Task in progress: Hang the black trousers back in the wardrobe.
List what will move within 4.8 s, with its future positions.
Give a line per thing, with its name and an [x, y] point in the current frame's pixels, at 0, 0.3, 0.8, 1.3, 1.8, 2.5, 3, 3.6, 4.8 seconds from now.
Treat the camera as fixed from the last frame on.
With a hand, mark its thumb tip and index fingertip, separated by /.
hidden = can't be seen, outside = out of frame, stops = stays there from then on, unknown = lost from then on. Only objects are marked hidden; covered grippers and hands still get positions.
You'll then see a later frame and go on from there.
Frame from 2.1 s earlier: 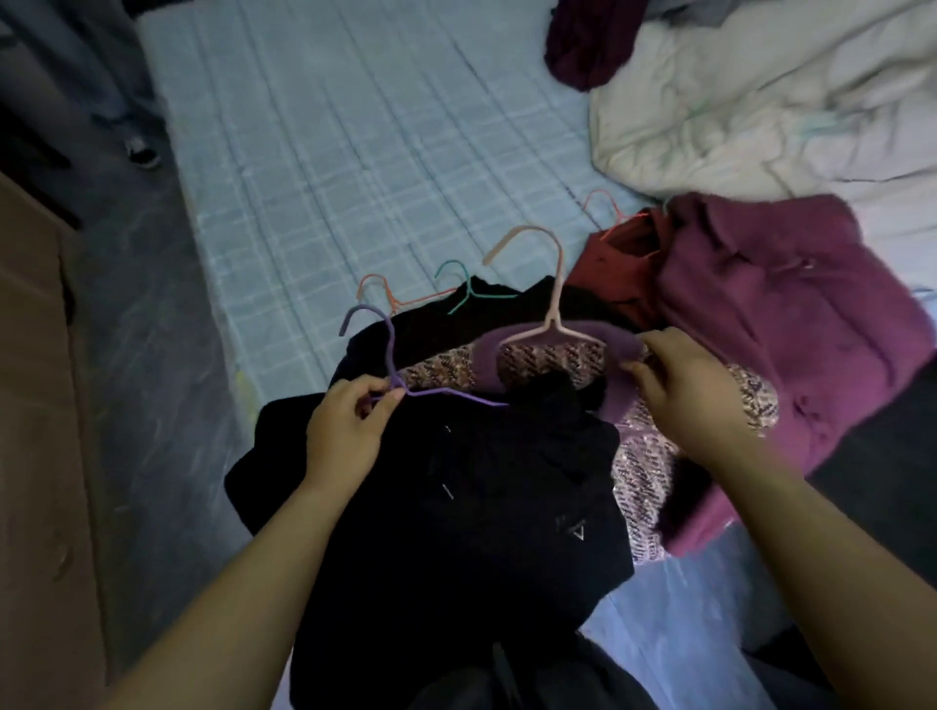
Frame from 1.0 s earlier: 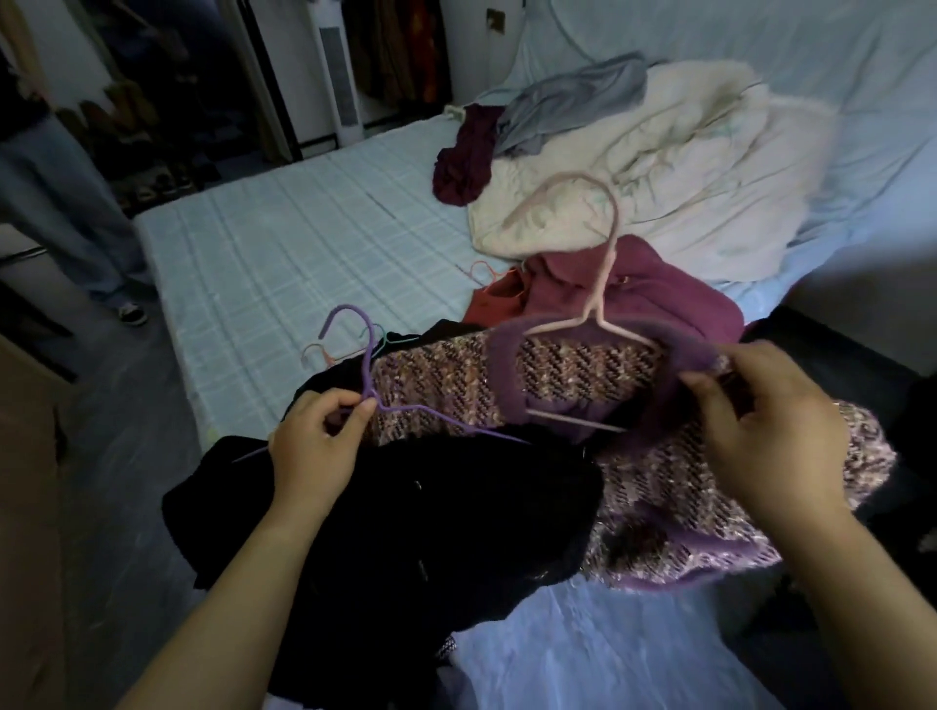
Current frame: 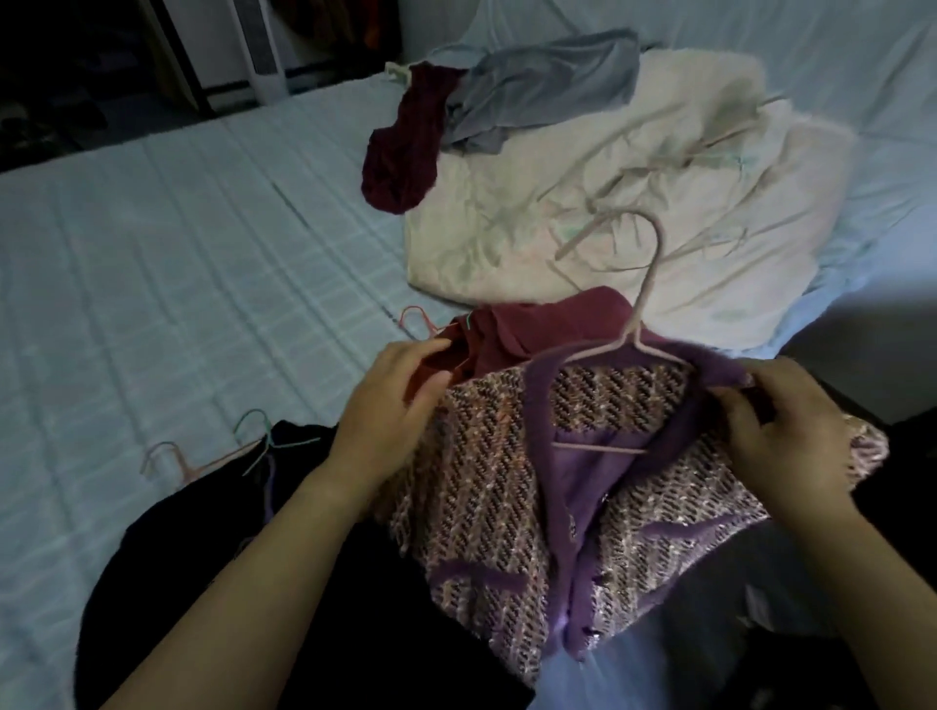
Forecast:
black drawstring trousers on purple hanger: [337, 637] [337, 637] [337, 637] [337, 637] [337, 637] [337, 637] [255, 591] [304, 626] hidden
purple tweed coat on pink hanger: [571, 498] [607, 470] [647, 381] [565, 409] [569, 420] [569, 420] [569, 420] [569, 420] hidden
left hand: [446, 372]/[444, 343] [574, 310]/[559, 318] [643, 199]/[626, 208] [504, 290]/[479, 287] [539, 352]/[502, 352] [271, 575]/[255, 560] [261, 562]/[258, 570] [212, 623]/[211, 630] unknown
right hand: [725, 383]/[717, 374] [739, 294]/[727, 292] [720, 188]/[711, 182] [553, 267]/[551, 264] [551, 334]/[539, 319] [375, 532]/[372, 504] [367, 519]/[372, 515] [373, 520]/[367, 510] unknown

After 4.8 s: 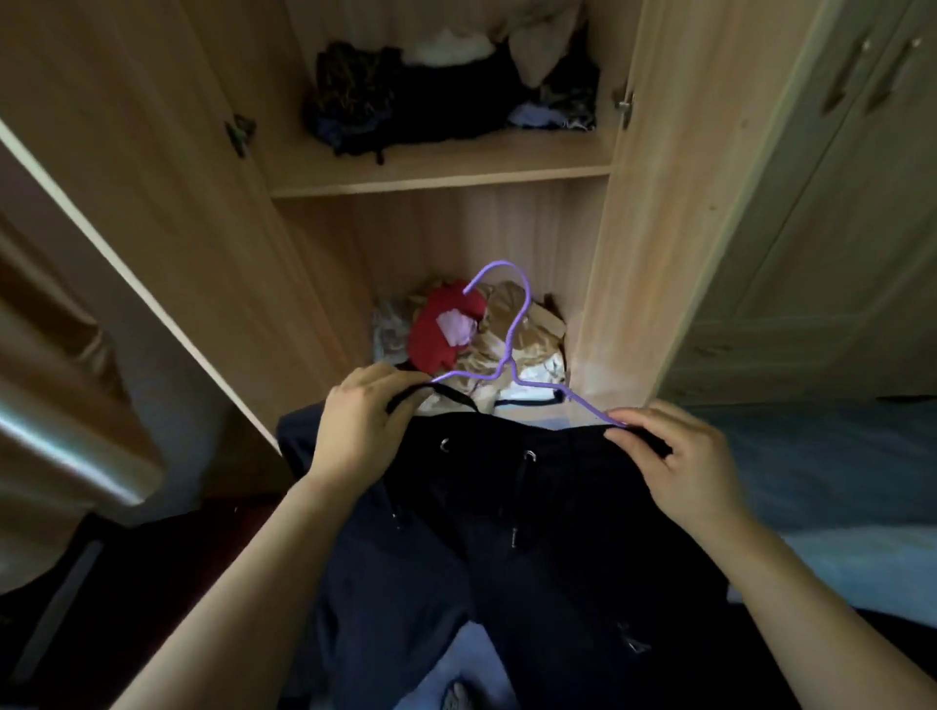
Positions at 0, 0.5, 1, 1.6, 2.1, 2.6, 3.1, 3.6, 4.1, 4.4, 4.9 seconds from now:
black drawstring trousers on purple hanger: [505, 556] [500, 229] outside outside outside outside stops
left hand: [422, 388]/[427, 380] [418, 40]/[413, 8] outside outside outside outside outside [503, 68]/[524, 65] [507, 221]/[541, 234] [550, 374]/[594, 395] outside
right hand: [612, 427]/[608, 416] [591, 37]/[589, 34] outside outside outside outside outside [522, 77]/[552, 79] [512, 247]/[540, 273] [526, 416]/[558, 463] outside

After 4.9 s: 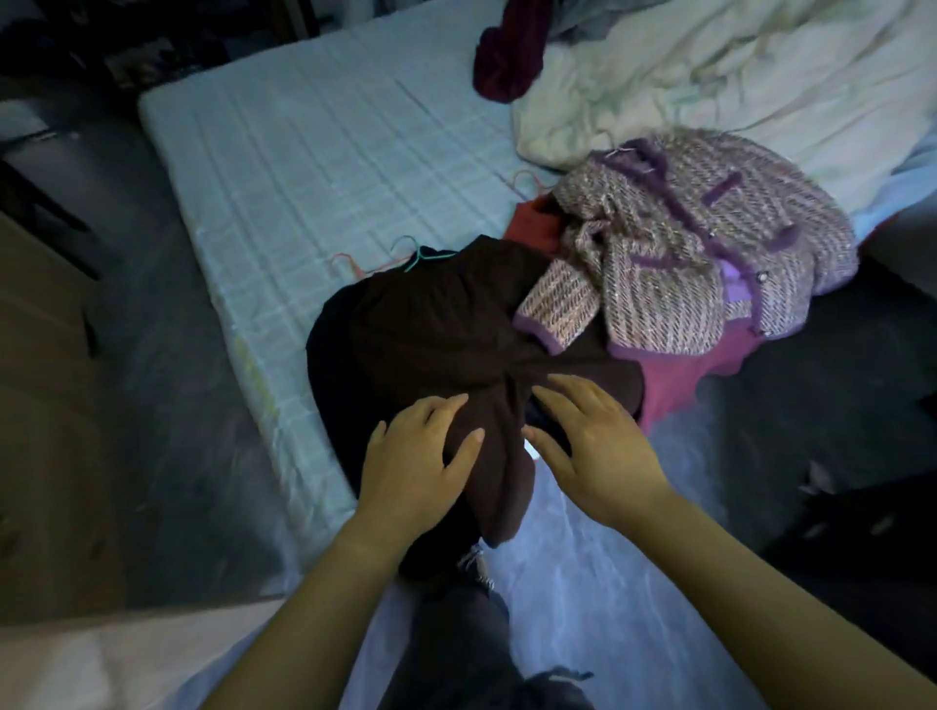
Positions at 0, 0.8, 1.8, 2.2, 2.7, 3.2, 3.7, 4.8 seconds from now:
brown-black trousers on teal hanger: [468, 351] [468, 351] [475, 325] [484, 365] [445, 560] hidden hidden hidden
left hand: [477, 430]/[464, 395] [421, 263]/[402, 275] [414, 254]/[397, 263] [378, 325]/[357, 342] outside unknown
right hand: [526, 426]/[537, 394] [482, 249]/[477, 239] [481, 230]/[474, 227] [466, 249]/[451, 255] [300, 546]/[282, 549] unknown

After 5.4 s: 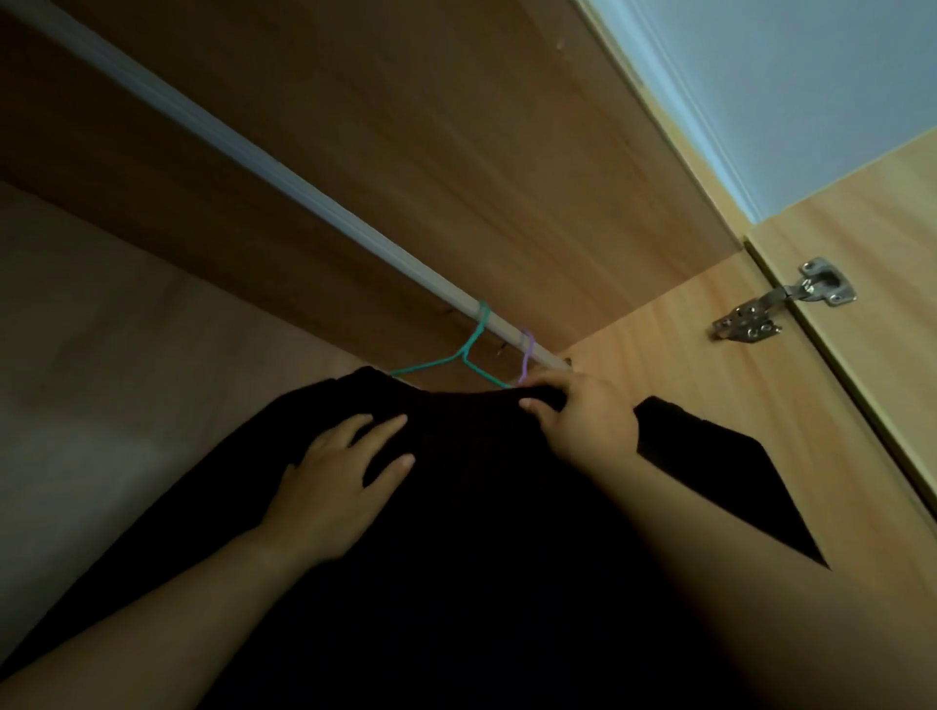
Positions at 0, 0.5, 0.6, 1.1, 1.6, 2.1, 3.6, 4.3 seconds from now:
brown-black trousers on teal hanger: [461, 556] outside stops
left hand: [414, 447]/[408, 414] outside/[376, 671] outside unknown
right hand: [525, 396]/[522, 384] outside/[498, 678] outside unknown

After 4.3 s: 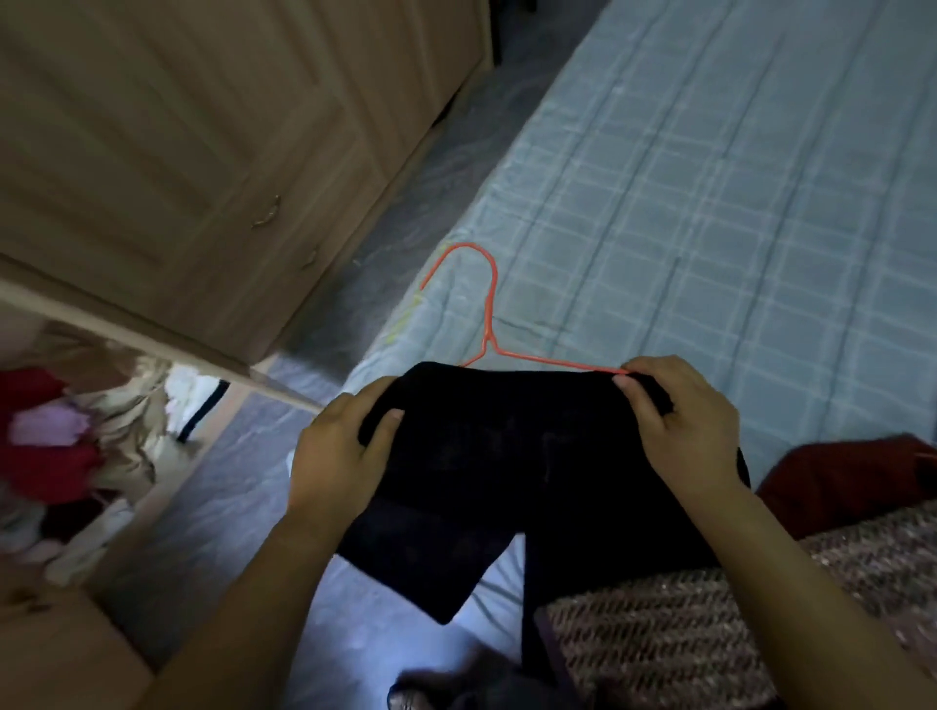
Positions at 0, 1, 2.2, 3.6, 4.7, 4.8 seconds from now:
black trousers on orange hanger: [534, 476] outside hidden hidden hidden hidden
left hand: [395, 410]/[395, 381] outside unknown
right hand: [625, 376]/[620, 373] outside unknown

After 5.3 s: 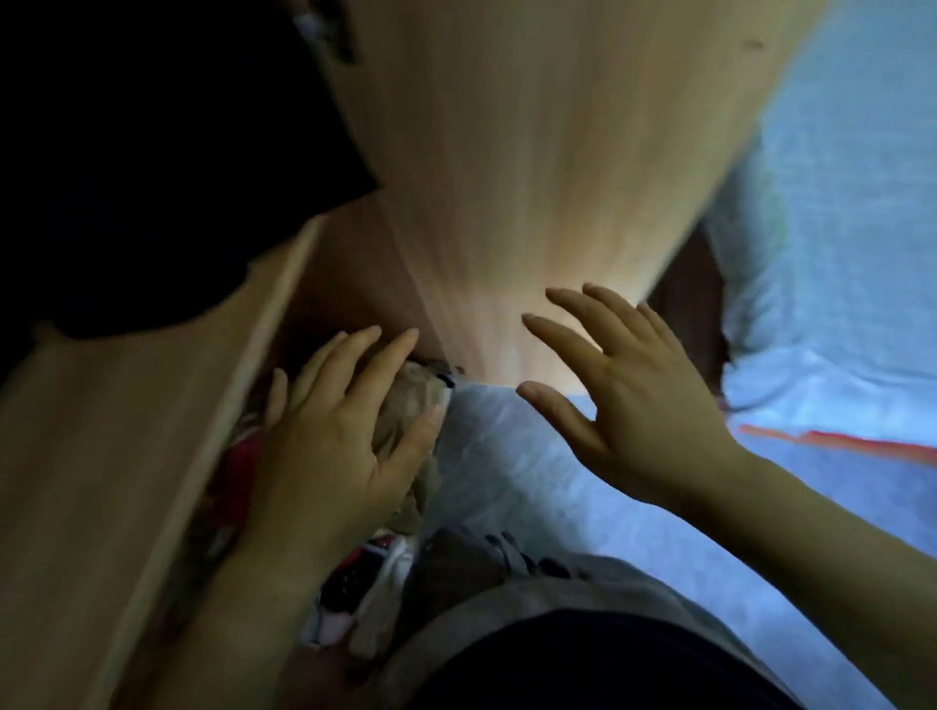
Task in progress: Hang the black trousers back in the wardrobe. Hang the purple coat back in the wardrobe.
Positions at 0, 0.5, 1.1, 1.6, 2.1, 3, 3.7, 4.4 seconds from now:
left hand: [431, 401]/[412, 335] outside outside outside outside outside outside outside
right hand: [521, 379]/[530, 323] outside outside outside outside outside outside outside

